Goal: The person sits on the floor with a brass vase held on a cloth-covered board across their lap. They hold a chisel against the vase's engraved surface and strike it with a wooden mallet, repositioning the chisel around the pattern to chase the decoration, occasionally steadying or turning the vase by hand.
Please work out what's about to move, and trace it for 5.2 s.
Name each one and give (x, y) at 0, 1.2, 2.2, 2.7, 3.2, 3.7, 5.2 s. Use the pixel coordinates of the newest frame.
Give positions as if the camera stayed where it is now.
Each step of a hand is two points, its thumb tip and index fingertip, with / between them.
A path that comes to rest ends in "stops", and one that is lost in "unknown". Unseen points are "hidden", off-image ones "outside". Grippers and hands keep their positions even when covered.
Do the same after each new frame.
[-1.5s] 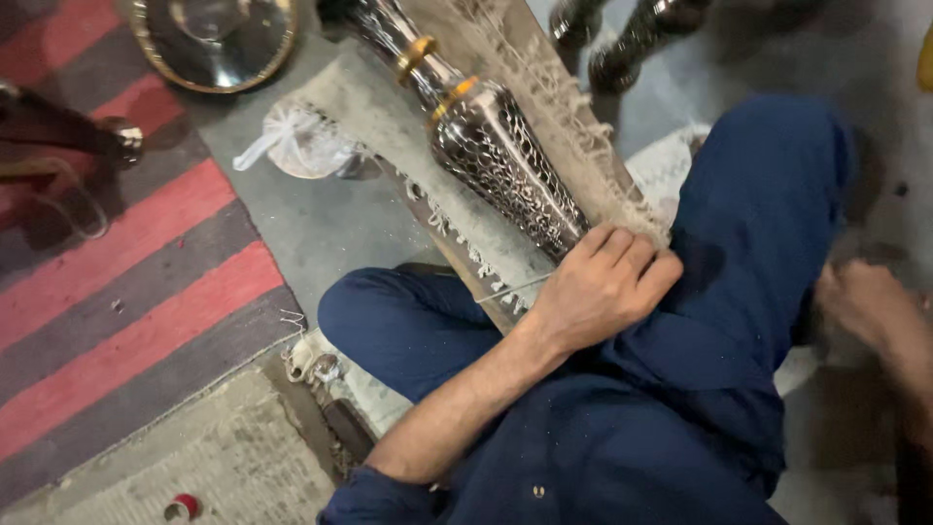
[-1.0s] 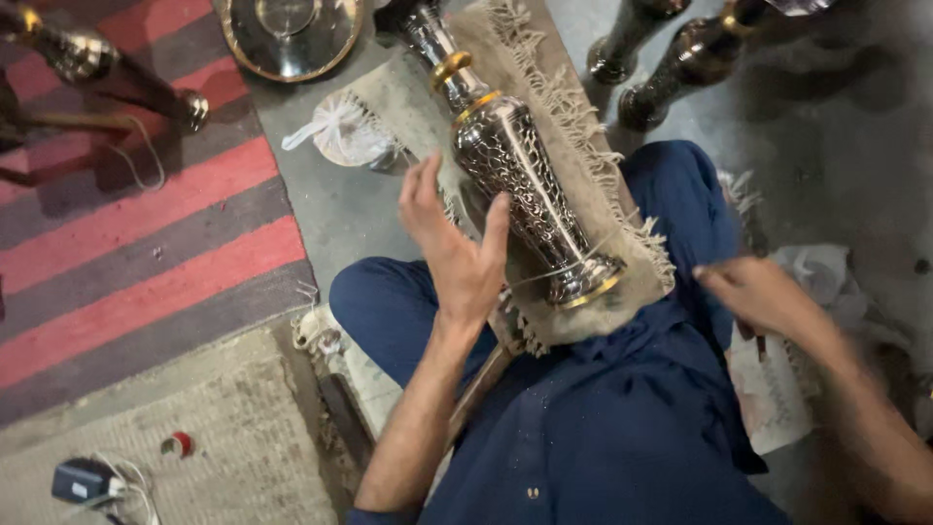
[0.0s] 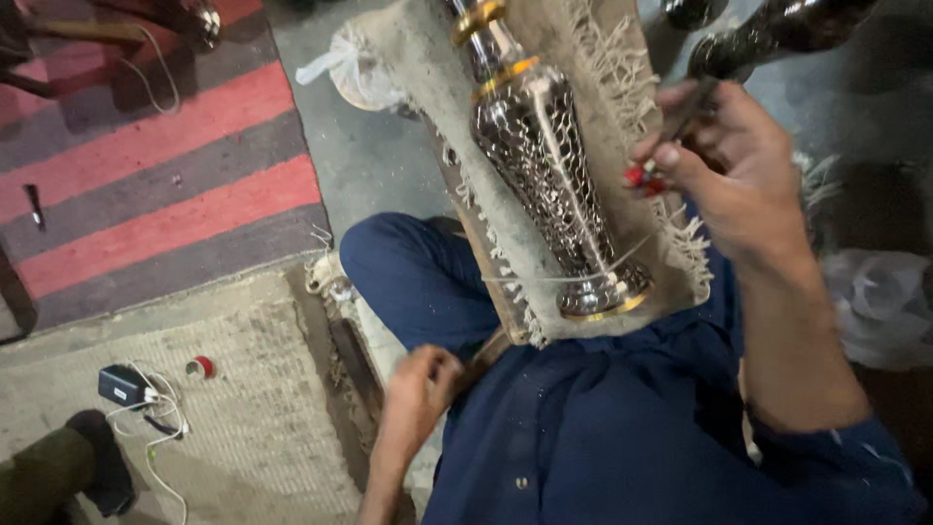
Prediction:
wooden mallet stick: (466, 373) (430, 145) (462, 122) (472, 101) (472, 73) (446, 74) (370, 196)
small steel chisel: (679, 128) (584, 148) (578, 162) (579, 156) (578, 150) (581, 146) (609, 153)
left hand: (451, 359)/(446, 348) (388, 247)/(375, 164) (395, 164)/(445, 58) (386, 128)/(432, 40) (390, 130)/(412, 22) (370, 112)/(433, 17) (446, 221)/(411, 188)
right hand: (661, 147)/(665, 106) (571, 166)/(587, 131) (568, 167)/(583, 125) (562, 171)/(576, 131) (563, 173)/(572, 131) (571, 166)/(581, 122) (592, 171)/(611, 132)

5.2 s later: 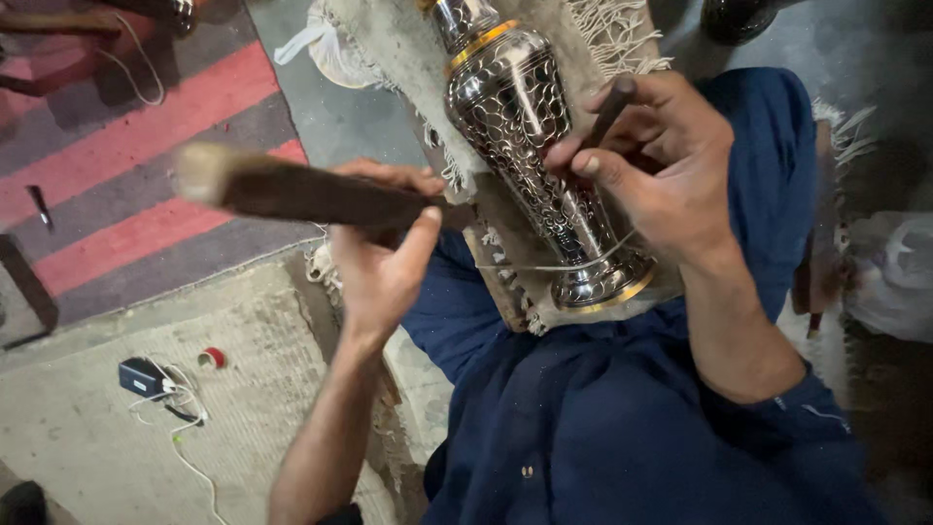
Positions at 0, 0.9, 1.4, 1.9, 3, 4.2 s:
wooden mallet stick: (328, 197) (400, 83) (369, 112) (392, 85) (410, 59) (331, 82)
small steel chisel: (598, 128) (591, 134) (584, 141) (586, 134) (581, 136) (611, 105)
left hand: (425, 213)/(382, 180) (381, 158)/(386, 22) (356, 148)/(398, 52) (350, 121)/(375, 36) (355, 92)/outside (301, 127)/(359, 15)
right hand: (580, 149)/(599, 103) (569, 151)/(595, 111) (566, 151)/(591, 108) (566, 148)/(581, 106) (564, 157)/(571, 109) (595, 124)/(613, 74)

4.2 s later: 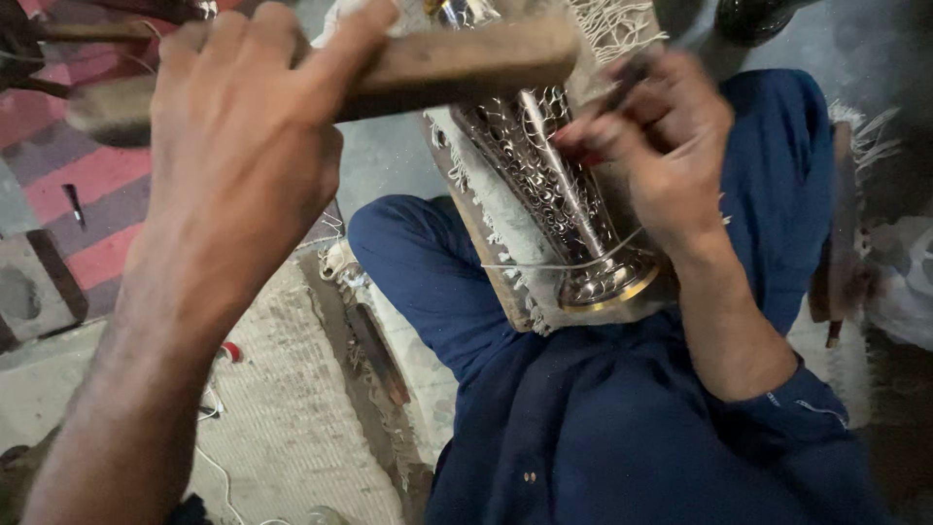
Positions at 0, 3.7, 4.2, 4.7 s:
wooden mallet stick: (338, 80) (368, 110) (433, 91) (399, 96)
small steel chisel: (612, 102) (607, 147) (607, 145) (599, 152)
left hand: (311, 123)/(363, 16) (359, 109)/(404, 59) (354, 90)/(402, 63) (359, 101)/(409, 53)
right hand: (596, 121)/(614, 72) (593, 163)/(612, 122) stops

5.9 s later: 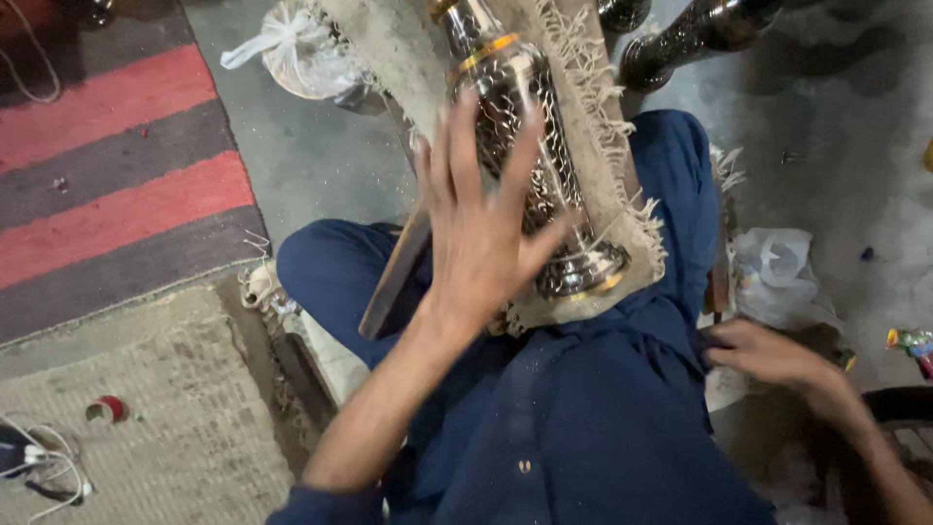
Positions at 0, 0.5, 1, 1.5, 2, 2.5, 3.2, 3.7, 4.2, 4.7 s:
wooden mallet stick: (397, 270) (397, 270) (397, 270) (397, 270) (397, 270) (397, 270) (433, 237) (412, 213) (423, 206) (408, 178)
small steel chisel: hidden hidden hidden hidden (754, 96) (552, 102) (548, 116) stops
left hand: (570, 210)/(518, 116) (574, 226)/(493, 128) (636, 278)/(649, 227) (648, 266)/(654, 249) (649, 270)/(655, 259) (497, 253)/(475, 224) (488, 275)/(452, 241) (419, 251)/(379, 197) (410, 220)/(402, 155) (397, 214)/(394, 154)
right hand: (690, 349)/(686, 345) (730, 246)/(715, 269) (630, 328)/(635, 341) (704, 316)/(714, 310) (733, 104)/(725, 90) (562, 123)/(541, 84) (552, 134)/(527, 93) (552, 132)/(536, 89) (546, 139)/(535, 96) (547, 139)/(535, 96)

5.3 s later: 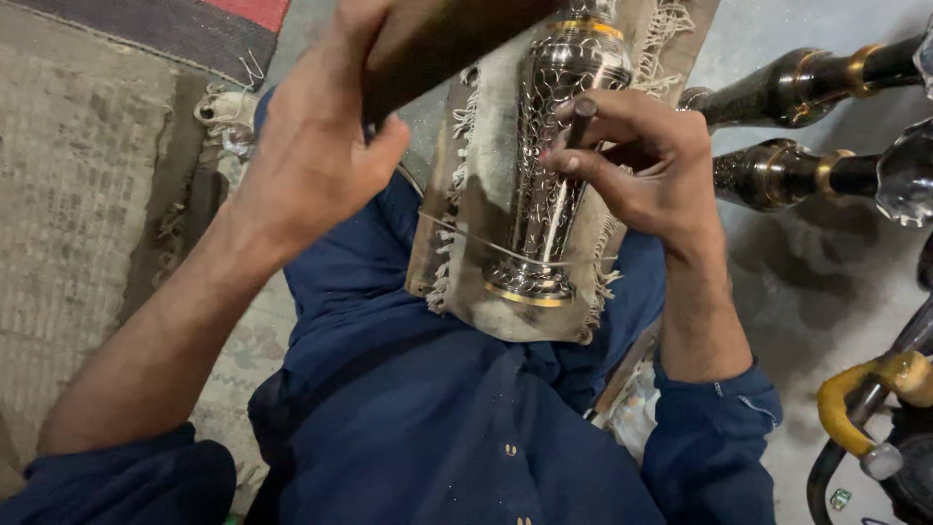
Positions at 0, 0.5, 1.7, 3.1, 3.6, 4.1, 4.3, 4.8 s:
wooden mallet stick: (415, 51) (419, 79) (398, 75) (427, 101) (395, 102) (410, 107) (407, 107) (407, 92)
small steel chisel: (576, 134) (573, 139) (558, 123) stops
left hand: (382, 99)/(429, 20) (377, 102)/(422, 22) (375, 120)/(388, 29) (393, 157)/(381, 60) (379, 148)/(382, 58) (373, 144)/(384, 64) (370, 146)/(384, 72) (381, 134)/(373, 45)
right hand: (562, 156)/(574, 120) (569, 158)/(577, 108) (567, 146)/(563, 102) (552, 146)/(567, 104) (560, 147)/(573, 95) (555, 144)/(554, 98) stops

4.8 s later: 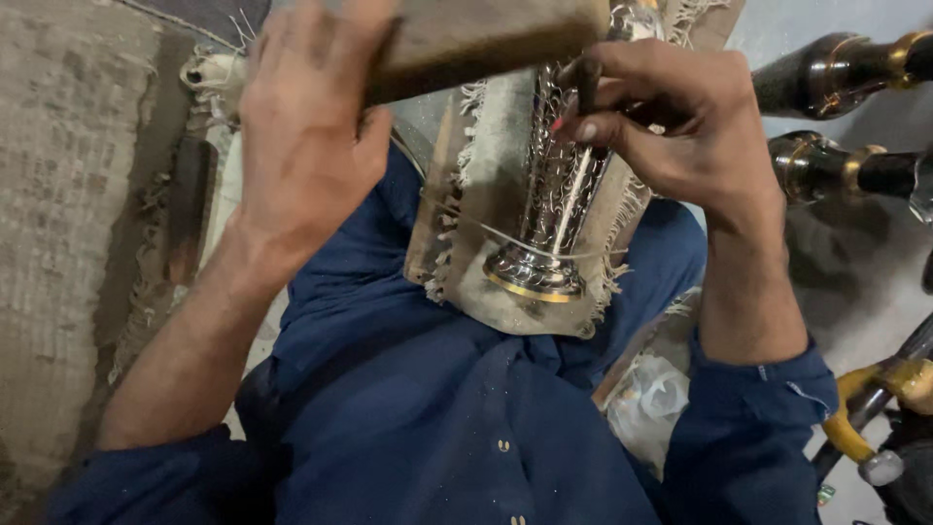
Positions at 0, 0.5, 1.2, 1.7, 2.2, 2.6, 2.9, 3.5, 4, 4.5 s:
wooden mallet stick: (415, 55) (368, 23) (383, 35) (371, 48) (379, 54) (367, 42) (407, 26) (412, 36) (409, 20) (351, 18)
small steel chisel: (586, 95) (587, 98) (569, 87) (617, 54) (593, 69) (597, 71) (595, 66) (598, 70) stops
left hand: (384, 103)/outside (371, 94)/outside (372, 103)/(372, 16) (366, 118)/(349, 12) (393, 117)/(365, 29) (383, 91)/outside (380, 84)/outside (373, 78)/outside (375, 70)/outside (372, 69)/outside
right hand: (575, 123)/(575, 75) (583, 119)/(581, 73) (566, 109)/(566, 45) (591, 90)/(600, 29) (575, 104)/(595, 43) (583, 104)/(608, 45) (583, 99)/(602, 34) (591, 99)/(601, 38) (584, 95)/(600, 38) (593, 98)/(601, 42)

